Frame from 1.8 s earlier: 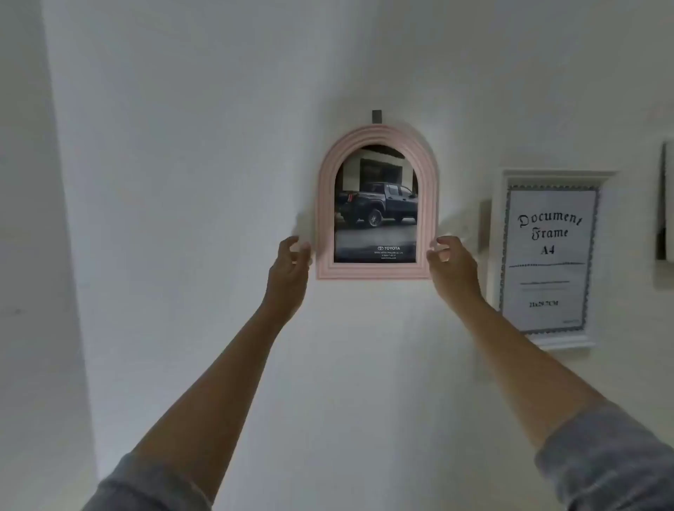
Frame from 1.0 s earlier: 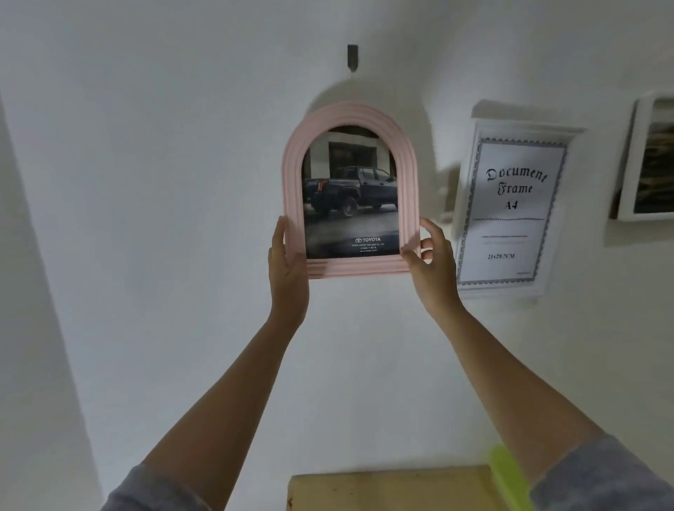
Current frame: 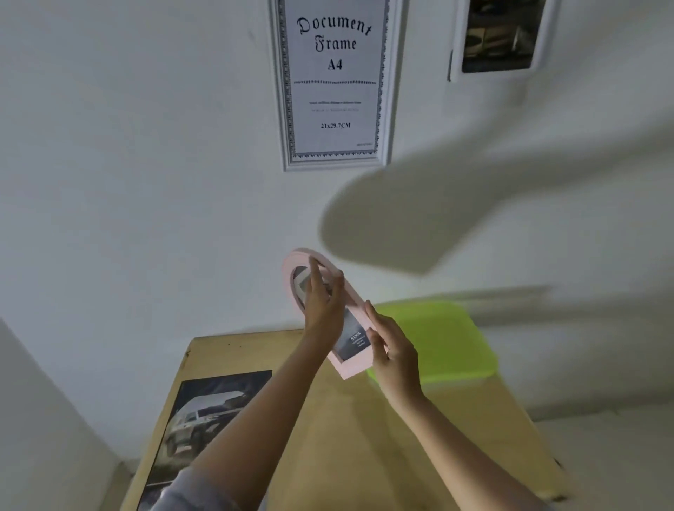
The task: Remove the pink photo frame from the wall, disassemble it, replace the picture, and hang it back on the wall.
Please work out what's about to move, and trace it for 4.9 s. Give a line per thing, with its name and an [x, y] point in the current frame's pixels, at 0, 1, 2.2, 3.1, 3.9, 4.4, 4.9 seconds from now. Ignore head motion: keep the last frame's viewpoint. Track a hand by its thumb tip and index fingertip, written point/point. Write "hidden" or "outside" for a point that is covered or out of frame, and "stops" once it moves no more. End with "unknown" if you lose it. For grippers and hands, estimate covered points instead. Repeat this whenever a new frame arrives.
pink arched photo frame: [335, 312] [271, 364] [333, 461] [331, 456] [331, 450] [332, 451] [337, 458]
brown arched backing board: hidden [274, 363] [333, 461] [333, 459] [336, 455] [335, 447] [346, 459]
arched dark pickup truck picture with white back: [339, 319] hidden hidden hidden hidden hidden [335, 458]
left hand: [339, 271]/[312, 253] [222, 334]/[232, 316] [297, 445]/[284, 423] outside/[279, 462] stops
right hand: [373, 330]/[368, 300] [331, 360]/[331, 344] [376, 463]/[382, 438] [330, 405]/[330, 386] [318, 394]/[326, 383] [342, 398]/[340, 371] [374, 455]/[392, 417]

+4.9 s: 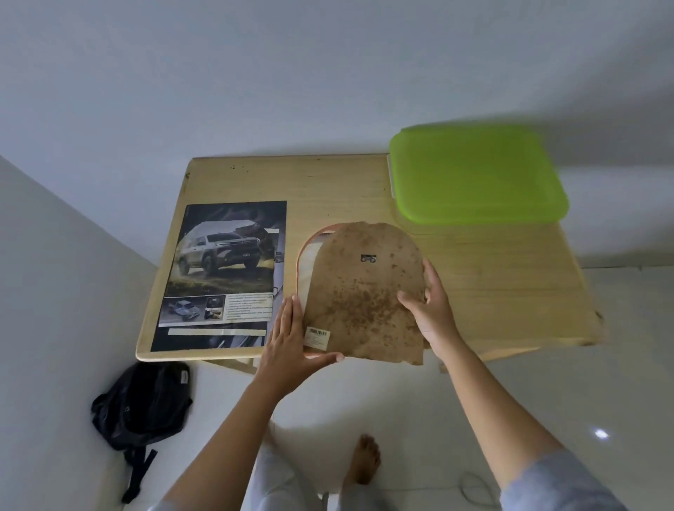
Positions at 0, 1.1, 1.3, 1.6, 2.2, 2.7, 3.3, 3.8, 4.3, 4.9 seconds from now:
brown arched backing board: [365, 294] [462, 304] [467, 305] [476, 308] [459, 302] stops
arched dark pickup truck picture with white back: [307, 269] [307, 269] [307, 269] [307, 269] [307, 269] [353, 292] [346, 293] [346, 289] [454, 302] [509, 300]
right hand: [396, 293]/[422, 258] [417, 304]/[428, 280] [417, 312]/[424, 284] [428, 324]/[428, 295] [399, 310]/[403, 282] [356, 309]/[393, 281] [369, 310]/[386, 283] [368, 301]/[388, 276] [491, 323]/[503, 295] [483, 321]/[488, 304]

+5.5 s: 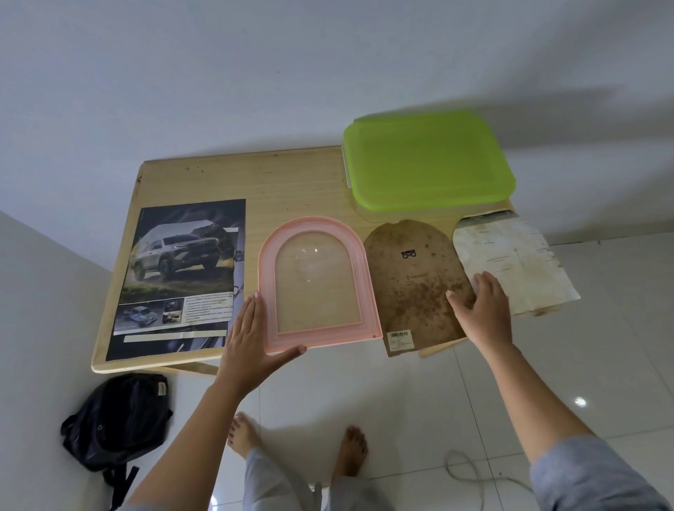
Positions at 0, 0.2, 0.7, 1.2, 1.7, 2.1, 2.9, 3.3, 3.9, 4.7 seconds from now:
arched white SUV picture: [178, 275] [178, 275] [178, 275] [178, 275] [178, 275] [179, 274] [155, 248] [242, 249] [280, 241] [311, 291]
left hand: [304, 349]/[257, 293] [304, 350]/[257, 293] [308, 349]/[262, 291] [227, 305]/[207, 283] [155, 313]/[136, 279] [167, 314]/[148, 286] [200, 293]/[194, 251] [298, 293]/[289, 248] [269, 251]/[248, 213] [281, 319]/[274, 301]
right hand: [450, 292]/[475, 276] [449, 292]/[475, 276] [448, 292]/[471, 281] [347, 272]/[358, 249] [207, 246]/[220, 223] [214, 237]/[215, 224] [233, 226]/[231, 191] [304, 222]/[301, 183] [322, 250]/[325, 230] [354, 303]/[365, 267]

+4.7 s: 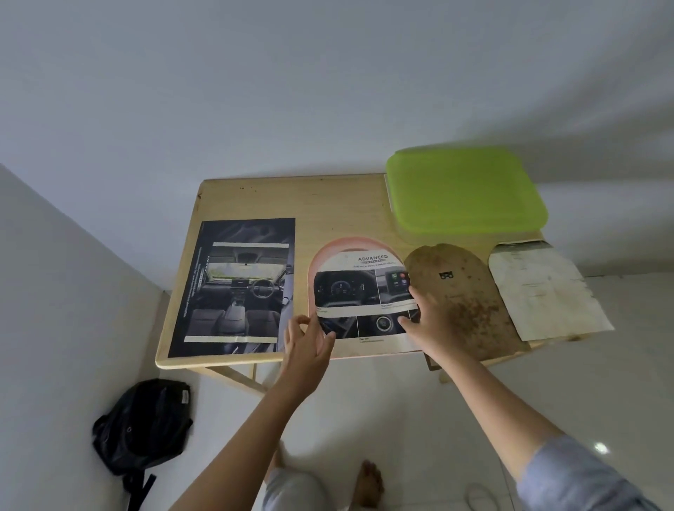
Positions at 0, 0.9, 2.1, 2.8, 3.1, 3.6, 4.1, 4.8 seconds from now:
brown arched backing board: [461, 302] [461, 302] [461, 302] [456, 305] [457, 306] [461, 303] [462, 311] [351, 303]
left hand: [332, 328]/[323, 311] [326, 333]/[307, 305] [473, 305]/[434, 281] [458, 302]/[410, 281] [468, 300]/[410, 283] [457, 296]/[413, 280] [447, 295]/[406, 269] [324, 302]/[295, 281]
right hand: [397, 318]/[407, 285] [369, 324]/[372, 299] [470, 279]/[471, 254] [472, 277]/[478, 252] [472, 269]/[474, 250] [482, 262]/[477, 242] [493, 272]/[490, 254] [377, 268]/[386, 255]

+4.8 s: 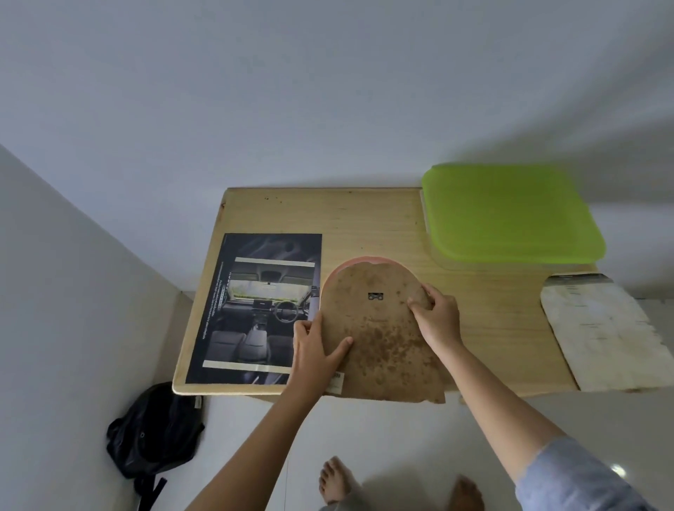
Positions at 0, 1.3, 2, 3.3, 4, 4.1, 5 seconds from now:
brown arched backing board: [380, 333] [377, 329] [379, 328] [377, 321] stops
left hand: [353, 334]/[322, 307] [358, 337]/[318, 305] [359, 350]/[321, 312] [370, 359]/[321, 319] [359, 367]/[322, 317] [359, 368]/[322, 318] [356, 335]/[329, 304]
right hand: [410, 297]/[420, 282] [409, 304]/[420, 281] [411, 332]/[426, 297] [397, 359]/[430, 303] [393, 373]/[429, 305] [393, 374]/[430, 305] [411, 339]/[431, 300]

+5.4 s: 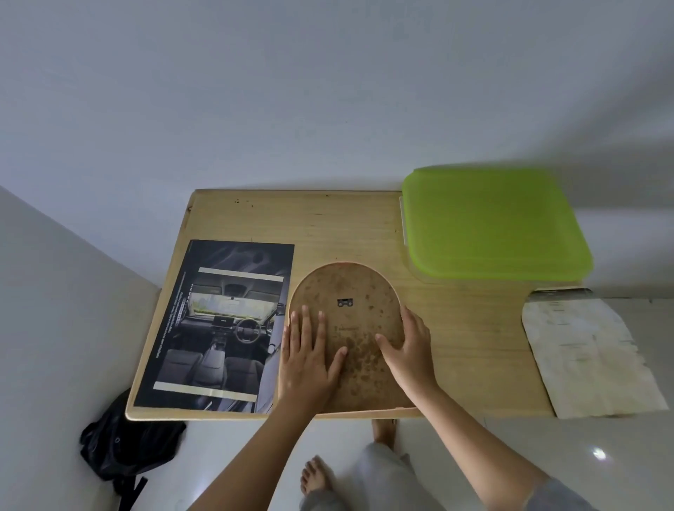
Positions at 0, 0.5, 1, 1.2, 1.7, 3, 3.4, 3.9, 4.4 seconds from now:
pink arched photo frame: [349, 338] [350, 338] [344, 314] [344, 299] [298, 274] outside hidden hidden hidden
brown arched backing board: [349, 338] [350, 338] [344, 312] [341, 309] hidden hidden hidden hidden hidden
arched white SUV picture: hidden hidden hidden hidden [295, 257] outside hidden hidden hidden
left hand: [341, 343]/[317, 314] [341, 343]/[318, 312] [342, 266]/[321, 228] [333, 211]/[305, 167] [246, 224]/[234, 192] unknown
right hand: [379, 334]/[402, 302] [395, 319]/[400, 302] [376, 279]/[385, 249] [360, 274]/[364, 232] [279, 321]/[275, 285] outside unknown

